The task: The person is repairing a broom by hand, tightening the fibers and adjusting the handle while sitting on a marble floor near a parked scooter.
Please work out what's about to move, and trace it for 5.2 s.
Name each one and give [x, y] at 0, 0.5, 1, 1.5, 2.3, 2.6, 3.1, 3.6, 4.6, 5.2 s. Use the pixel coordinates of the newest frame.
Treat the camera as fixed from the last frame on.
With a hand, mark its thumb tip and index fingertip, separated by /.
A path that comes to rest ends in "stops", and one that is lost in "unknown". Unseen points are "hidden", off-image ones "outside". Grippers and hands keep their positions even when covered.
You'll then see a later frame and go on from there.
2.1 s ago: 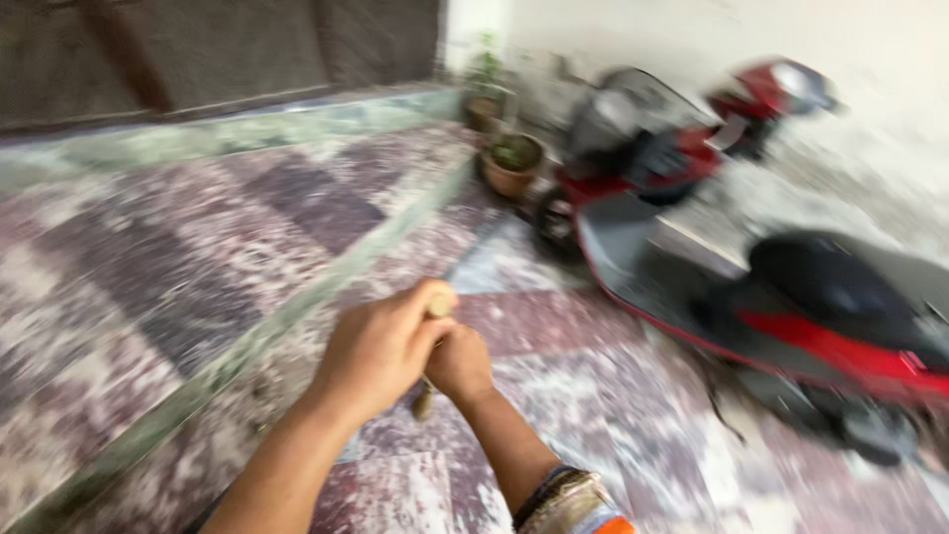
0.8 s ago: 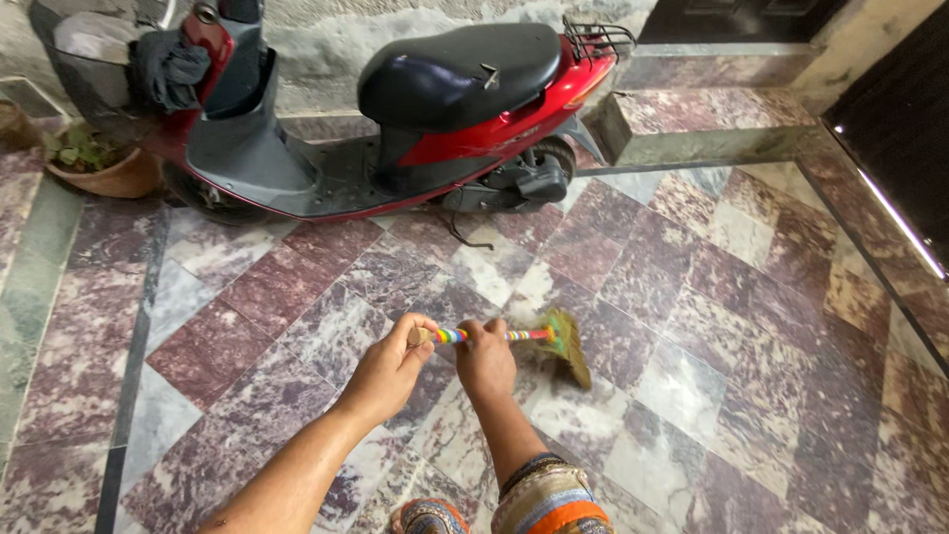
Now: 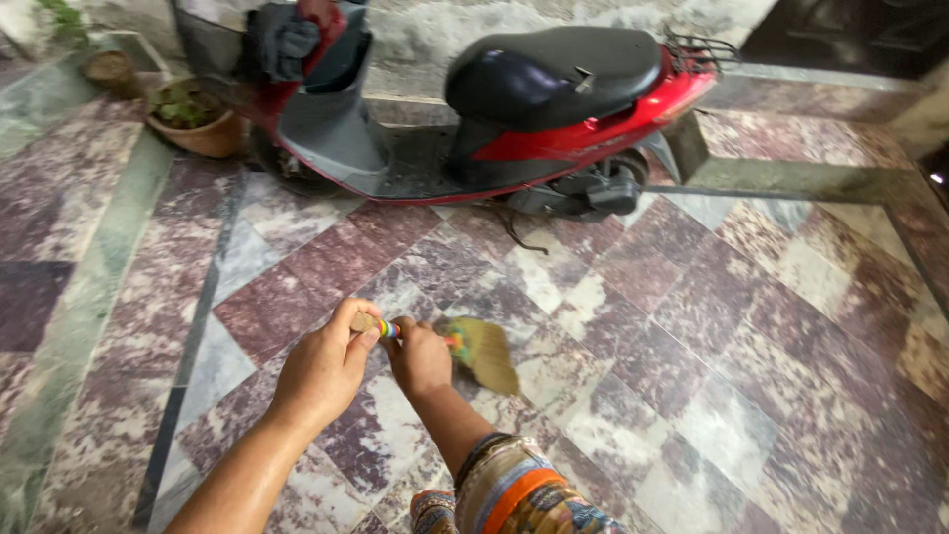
broom with multicolored striped handle: [442, 341] [292, 370] [177, 362] [219, 334] [6, 344] outside [57, 242] outside outside outside
left hand: [375, 329]/[371, 313] [246, 379]/[243, 364] [185, 361]/[177, 365] [96, 345]/[91, 321] outside outside outside outside outside outside
right hand: [383, 338]/[396, 328] [262, 371]/[271, 359] [206, 370]/[216, 361] [197, 330]/[212, 303] [27, 349]/[36, 334] outside [50, 287]/[69, 288] outside outside outside

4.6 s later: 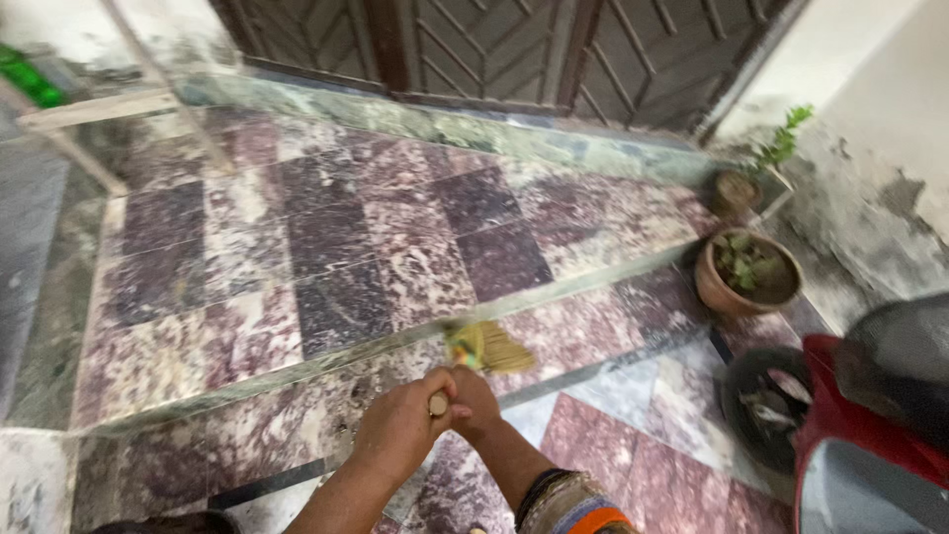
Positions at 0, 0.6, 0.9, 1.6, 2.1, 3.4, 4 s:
broom with multicolored striped handle: [467, 363] [266, 513] outside outside outside [361, 360] [333, 460]
left hand: [472, 416]/[445, 407] outside outside outside outside [346, 400]/[339, 370] [342, 440]/[335, 405]
right hand: [423, 397]/[434, 389] [280, 510]/[292, 474] outside outside outside/[256, 512] [326, 397]/[336, 383] [309, 456]/[311, 437]

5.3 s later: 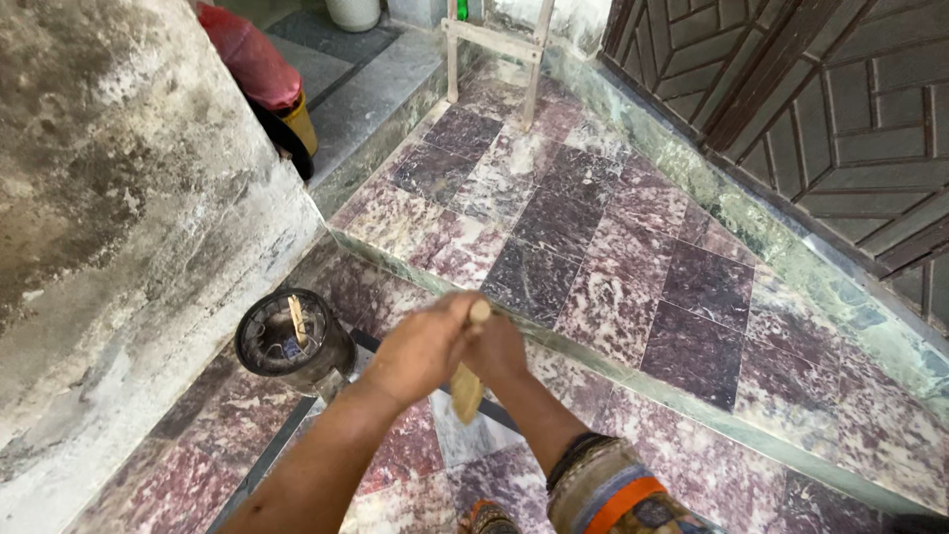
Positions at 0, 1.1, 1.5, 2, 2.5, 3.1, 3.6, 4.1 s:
broom with multicolored striped handle: [470, 363] [446, 346] [422, 357] [436, 299] [424, 307] [476, 289] [466, 280] [449, 333]
left hand: [481, 323]/[481, 317] [508, 297]/[507, 276] [476, 305]/[480, 288] [479, 288]/[489, 258] [456, 298]/[463, 283] [526, 243]/[515, 227] [501, 235]/[494, 218] [492, 261]/[488, 250]
right hand: [454, 326]/[464, 331] [436, 327]/[448, 293] [435, 322]/[444, 299] [442, 309]/[457, 281] [441, 323]/[448, 299] [463, 282]/[473, 253] [453, 269]/[461, 245] [458, 297]/[470, 286]

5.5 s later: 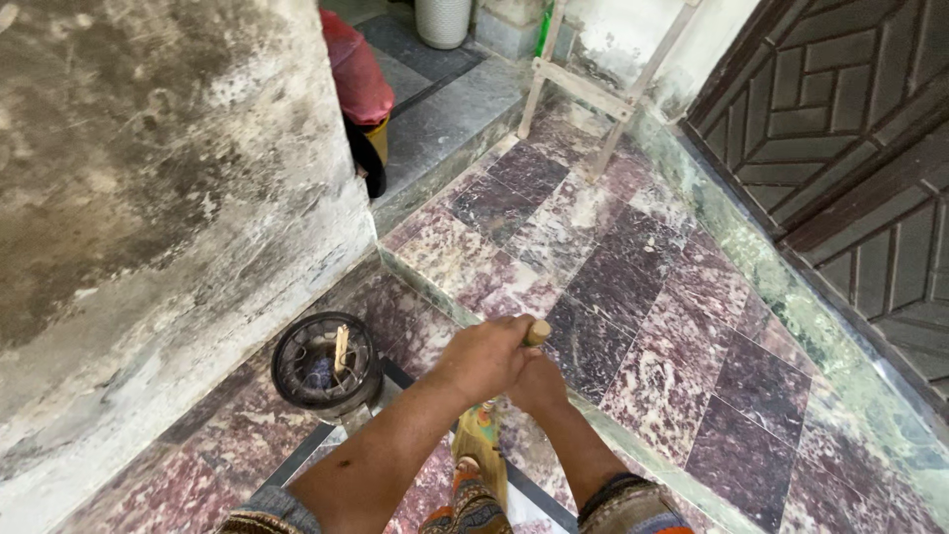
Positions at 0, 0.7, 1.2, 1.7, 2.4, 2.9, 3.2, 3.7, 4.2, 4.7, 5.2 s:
broom with multicolored striped handle: [495, 398] [500, 390] [466, 403] [439, 413] [522, 444] [629, 409] [556, 424] [493, 368] [456, 336] [425, 290] [449, 176]
left hand: [537, 354]/[529, 333] [536, 353]/[532, 324] [513, 356]/[500, 338] [514, 342]/[499, 309] [608, 407]/[595, 381] [740, 414]/[747, 376] [661, 401]/[647, 383] [561, 382]/[569, 355] [528, 319]/[529, 290] [474, 250]/[476, 239] [504, 109]/[488, 117]
right hand: [501, 367]/[514, 366] [497, 359]/[509, 353] [472, 373]/[484, 362] [446, 357]/[460, 331] [512, 413]/[520, 379] [604, 387]/[606, 375] [540, 397]/[546, 391] [487, 371]/[492, 350] [459, 313]/[471, 304] [433, 269]/[437, 256] [435, 163]/[448, 155]

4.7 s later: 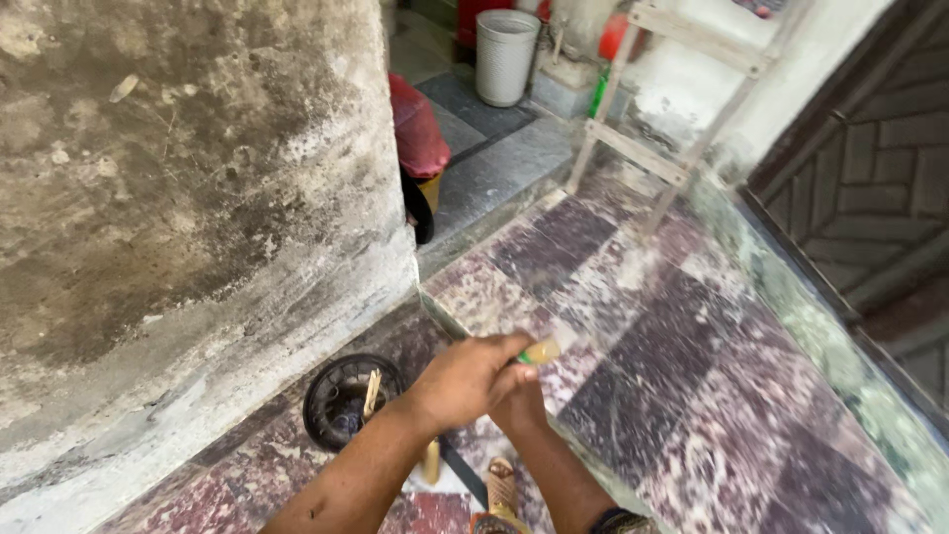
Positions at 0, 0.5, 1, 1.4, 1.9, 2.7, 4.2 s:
broom with multicolored striped handle: [477, 396] [508, 278] [513, 224] [513, 205] [505, 209] [407, 232] [459, 446]
left hand: [534, 377]/[535, 360] [570, 229]/[554, 230] [552, 161]/[539, 158] [559, 140]/[541, 138] [550, 148]/[533, 143] [428, 214]/[420, 203] [552, 469]/[534, 434]
right hand: [484, 365]/[489, 349] [494, 259]/[506, 249] [495, 225]/[498, 218] [489, 196]/[491, 190] [477, 207]/[478, 199] [363, 278]/[374, 259] [456, 434]/[469, 419]

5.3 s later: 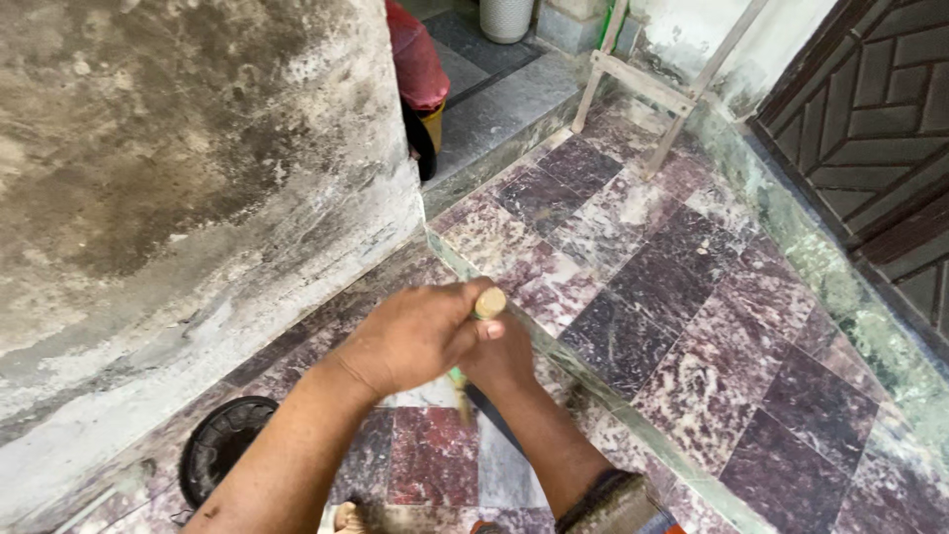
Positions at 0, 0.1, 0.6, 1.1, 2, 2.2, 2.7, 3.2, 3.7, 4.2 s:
broom with multicolored striped handle: [469, 353] [429, 354] [271, 324] [274, 311] [203, 230] [255, 227] [365, 198] [358, 136] [293, 154] [261, 218]
left hand: [497, 329]/[485, 317] [462, 318]/[470, 315] [299, 269]/[298, 262] [278, 264]/[299, 242] [226, 152]/[208, 144] [271, 158]/[260, 159] [373, 156]/[372, 146] [364, 59]/[350, 35] [282, 60]/[281, 37] [259, 126]/[244, 123]
right hand: [449, 331]/[462, 313] [417, 325]/[434, 310] [292, 299]/[310, 299] [310, 302]/[325, 292] [228, 248]/[232, 237] [251, 219]/[256, 216] [364, 188]/[371, 190] [356, 137]/[370, 135] [284, 172]/[298, 174] [257, 215]/[274, 223]

